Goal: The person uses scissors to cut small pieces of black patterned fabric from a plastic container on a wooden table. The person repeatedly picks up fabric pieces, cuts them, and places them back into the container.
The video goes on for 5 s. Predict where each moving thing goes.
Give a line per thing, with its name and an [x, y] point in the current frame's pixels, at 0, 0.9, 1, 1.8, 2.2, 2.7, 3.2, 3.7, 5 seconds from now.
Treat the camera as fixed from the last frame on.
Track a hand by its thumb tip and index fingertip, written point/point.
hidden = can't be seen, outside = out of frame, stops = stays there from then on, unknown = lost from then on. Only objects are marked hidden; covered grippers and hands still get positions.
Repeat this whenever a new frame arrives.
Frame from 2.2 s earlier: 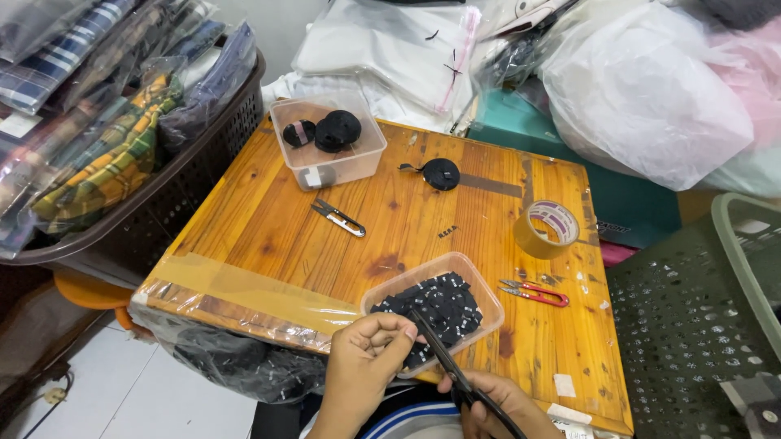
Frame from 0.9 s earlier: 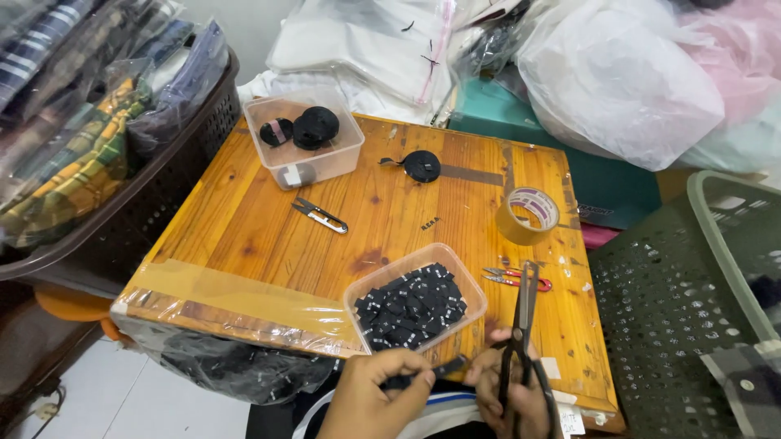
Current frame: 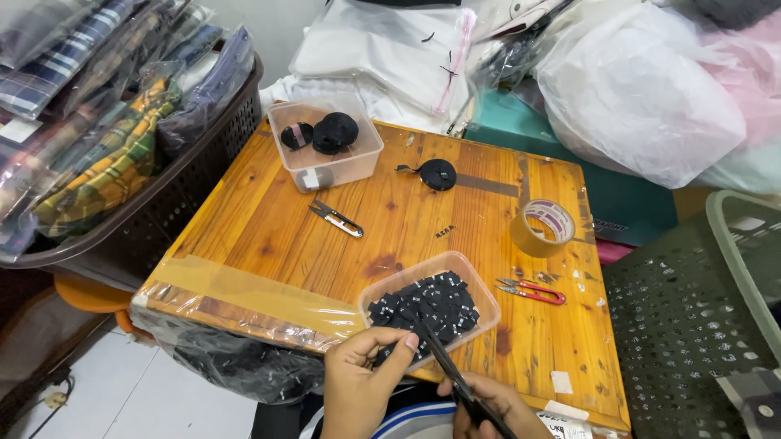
large black scissors: [460, 385] [459, 385] [467, 382] [532, 347] [473, 391] [463, 389] [461, 385] [461, 384] [529, 355]
black fabric label strip: [411, 333] [411, 329] [384, 346] [454, 387] [396, 325] [412, 332] [416, 332] [417, 332] [441, 366]
left hand: [412, 340]/[417, 341] [413, 335]/[418, 338] [409, 334]/[414, 340] [453, 389]/[458, 388] [394, 333]/[394, 323] [416, 339]/[419, 339] [420, 340]/[424, 338] [421, 339]/[424, 339] [440, 372]/[446, 375]
right hand: [476, 422]/[438, 391] [454, 407]/[438, 393] [465, 408]/[442, 385] [507, 391]/[507, 349] [484, 437]/[447, 389] [472, 429]/[438, 391] [470, 410]/[438, 390] [464, 407]/[437, 389] [519, 410]/[499, 356]

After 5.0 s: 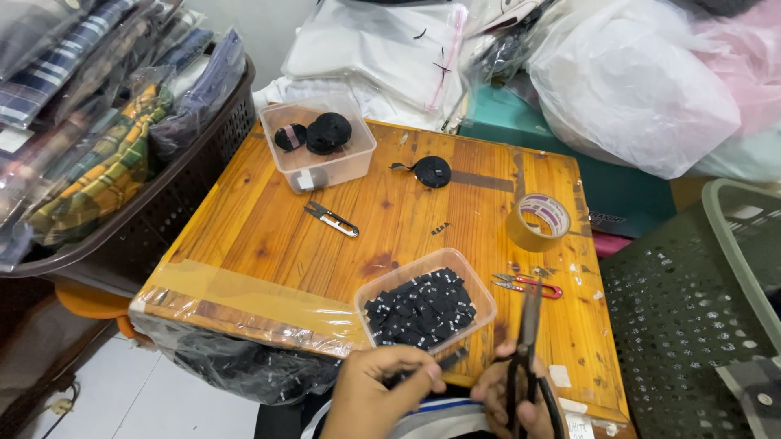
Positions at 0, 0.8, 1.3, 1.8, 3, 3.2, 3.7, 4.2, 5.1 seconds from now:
large black scissors: [525, 351] [458, 387] [456, 385] [467, 376] [477, 384] [458, 390] [462, 385] [460, 385] [539, 353]
black fabric label strip: [437, 365] [408, 335] [406, 330] [406, 329] [405, 333] [399, 324] [408, 332] [408, 331] [460, 390]
left hand: [436, 370]/[442, 374] [409, 342]/[416, 343] [407, 339]/[414, 338] [408, 335]/[415, 332] [404, 340]/[410, 333] [391, 326]/[401, 327] [410, 339]/[417, 342] [409, 335]/[417, 339] [460, 394]/[459, 390]
right hand: [515, 406]/[495, 353] [461, 416]/[433, 387] [455, 408]/[430, 389] [461, 401]/[442, 378] [483, 432]/[450, 381] [456, 432]/[435, 396] [464, 407]/[441, 394] [455, 404]/[439, 394] [491, 385]/[514, 357]

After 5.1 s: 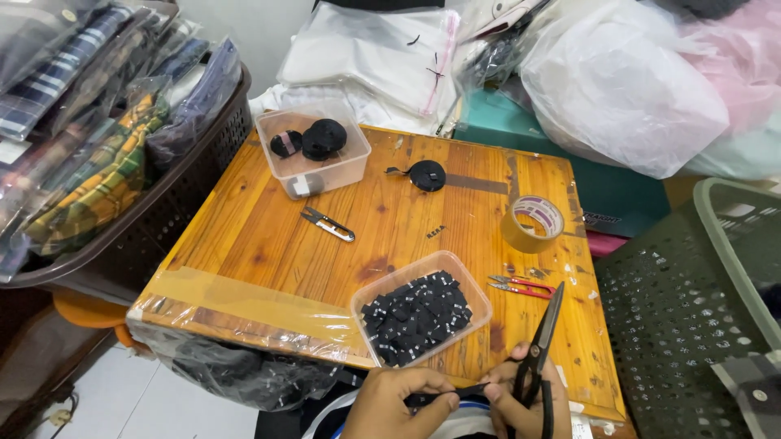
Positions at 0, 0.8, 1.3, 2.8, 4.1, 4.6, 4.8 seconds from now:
large black scissors: [536, 354] [458, 393] [461, 395] [516, 365] [459, 396] [454, 391] [454, 390]
black fabric label strip: [458, 393] [401, 331] [403, 339] [466, 396] [404, 341] [405, 337] [406, 334]
left hand: [458, 396]/[457, 392] [395, 336]/[402, 337] [404, 344]/[409, 349] [466, 404]/[462, 405] [397, 349]/[407, 332] [400, 344]/[410, 331] [399, 341]/[411, 330]
right hand: [489, 386]/[511, 358] [447, 407]/[431, 401] [463, 430]/[440, 402] [474, 399]/[490, 356] [450, 421]/[431, 397] [452, 413]/[429, 400] [444, 415]/[429, 396]

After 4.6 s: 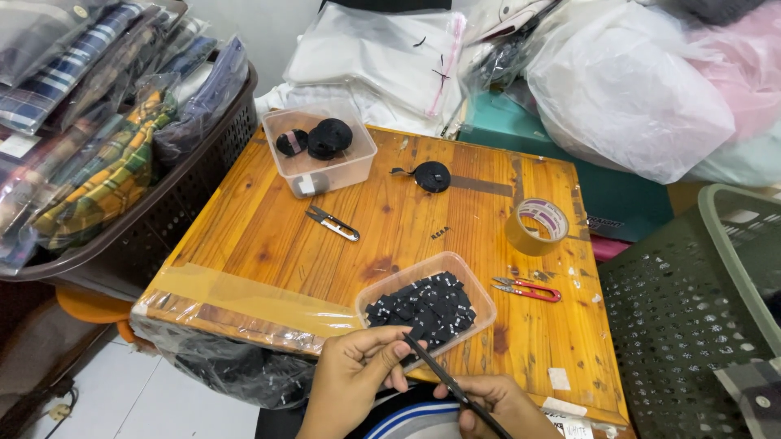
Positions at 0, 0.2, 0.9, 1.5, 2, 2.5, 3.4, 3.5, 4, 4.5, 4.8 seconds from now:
large black scissors: [459, 393] [458, 392] [508, 354] [557, 351] [538, 344] [505, 358] [450, 381] stops
black fabric label strip: [411, 338] [412, 335] [466, 403] [451, 365] [390, 331] [381, 325] [387, 334] stops
left hand: [406, 345]/[416, 332] [405, 342]/[417, 330] [473, 401]/[462, 347] [450, 371]/[455, 376] [394, 335]/[401, 334] [376, 332]/[388, 334] [392, 340]/[401, 352] [392, 339]/[401, 352] [393, 338]/[401, 349] stops
right hand: [457, 414]/[433, 401] [447, 416]/[432, 398] [473, 407]/[484, 354] [557, 400]/[523, 342] [531, 353]/[499, 337] unknown

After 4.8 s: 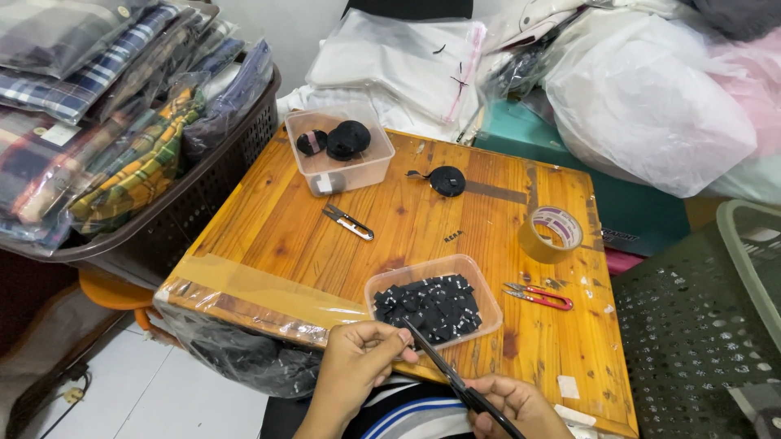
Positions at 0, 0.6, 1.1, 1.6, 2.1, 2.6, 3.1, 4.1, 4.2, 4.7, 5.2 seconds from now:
large black scissors: [458, 385] [510, 358] [511, 359] [531, 342] [476, 379] [474, 387] [470, 382] [468, 383] [473, 375] [501, 365] [514, 357]
black fabric label strip: [403, 328] [443, 367] [479, 401] [463, 387] [412, 319] [404, 314] [416, 323] [417, 319] [416, 320] [398, 371] [466, 395]
shallow plastic container of black fabric pieces: [433, 304] [433, 304] [433, 304] [433, 304] [433, 304] [433, 304] [433, 304] [433, 304] [433, 304] [440, 322] [458, 332]
left hand: [407, 332]/[414, 343] [473, 400]/[471, 415] [485, 402]/[485, 421] [463, 386]/[462, 393] [408, 326]/[412, 325] [400, 318]/[405, 321] [416, 328]/[421, 330] [414, 323]/[421, 326] [412, 325]/[418, 328] [418, 368]/[421, 374] [467, 390]/[468, 409]
right hand: [472, 414]/[464, 388] [516, 400]/[515, 345] [480, 407]/[507, 346] [510, 392]/[516, 335] [510, 431]/[461, 378] [484, 411]/[456, 381] [489, 411]/[454, 373] [481, 408]/[462, 371] [484, 409]/[464, 369] [546, 422]/[479, 360] [478, 402]/[505, 346]

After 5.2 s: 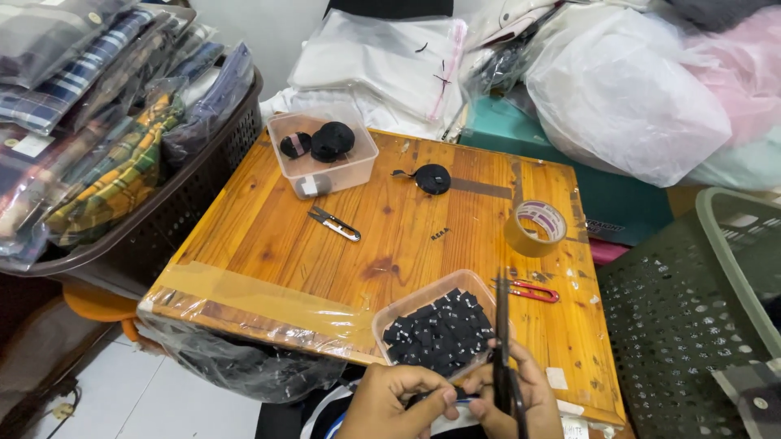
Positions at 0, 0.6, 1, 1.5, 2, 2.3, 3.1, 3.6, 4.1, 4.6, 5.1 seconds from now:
large black scissors: [502, 354] [530, 343] [481, 380] [465, 388] [464, 386] [463, 384] [498, 365] [519, 357] [476, 373] [464, 389] [461, 387]
black fabric label strip: [454, 394] [454, 392] [396, 337] [416, 340] [417, 339] [419, 339] [400, 376] [462, 402] [402, 326] [411, 333] [412, 333]
left hand: [454, 390]/[455, 408] [451, 396]/[453, 401] [399, 345]/[399, 337] [415, 346]/[419, 343] [417, 345]/[422, 345] [420, 344]/[424, 346] [432, 363]/[439, 364] [460, 403]/[464, 403] [398, 334]/[406, 334] [413, 342]/[420, 345] [414, 340]/[420, 346]
right hand: [466, 400]/[492, 342] [496, 385]/[514, 336] [489, 393]/[464, 381] [490, 420]/[449, 386] [480, 410]/[446, 384] [475, 406]/[445, 381] [521, 414]/[478, 360] [489, 397]/[500, 350] [506, 424]/[457, 373] [470, 411]/[446, 379] [471, 407]/[447, 372]

